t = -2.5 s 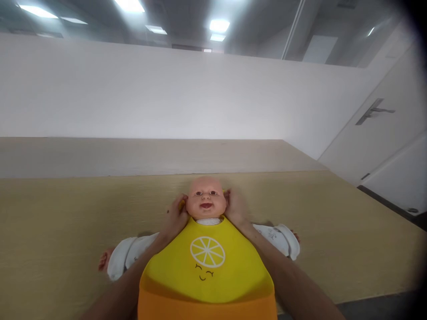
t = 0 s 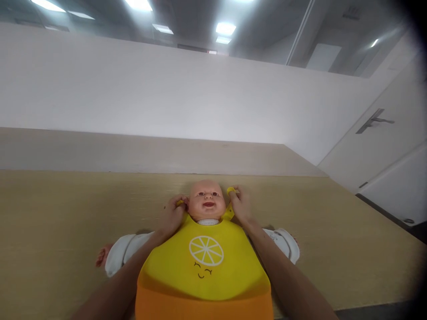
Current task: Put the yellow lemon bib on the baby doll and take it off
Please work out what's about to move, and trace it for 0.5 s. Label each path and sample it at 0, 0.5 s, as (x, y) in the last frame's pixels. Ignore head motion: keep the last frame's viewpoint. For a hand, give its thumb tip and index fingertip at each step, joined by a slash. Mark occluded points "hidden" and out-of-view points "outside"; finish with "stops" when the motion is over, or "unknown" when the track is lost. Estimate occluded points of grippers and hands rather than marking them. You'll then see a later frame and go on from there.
right hand: (230, 191)/(230, 191) (238, 186)/(242, 190)

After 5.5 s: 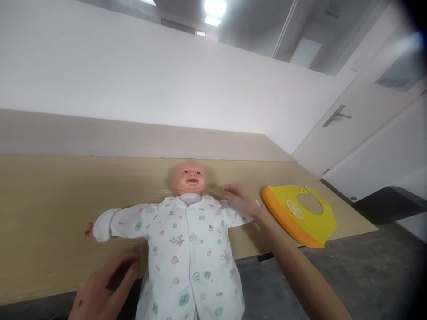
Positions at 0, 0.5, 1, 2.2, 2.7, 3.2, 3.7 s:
baby doll in white pajamas: (191, 251) (191, 249) (193, 252) (191, 161) (187, 165) (186, 164) (187, 168)
right hand: (224, 193)/(222, 195) (206, 197)/(200, 197) unknown

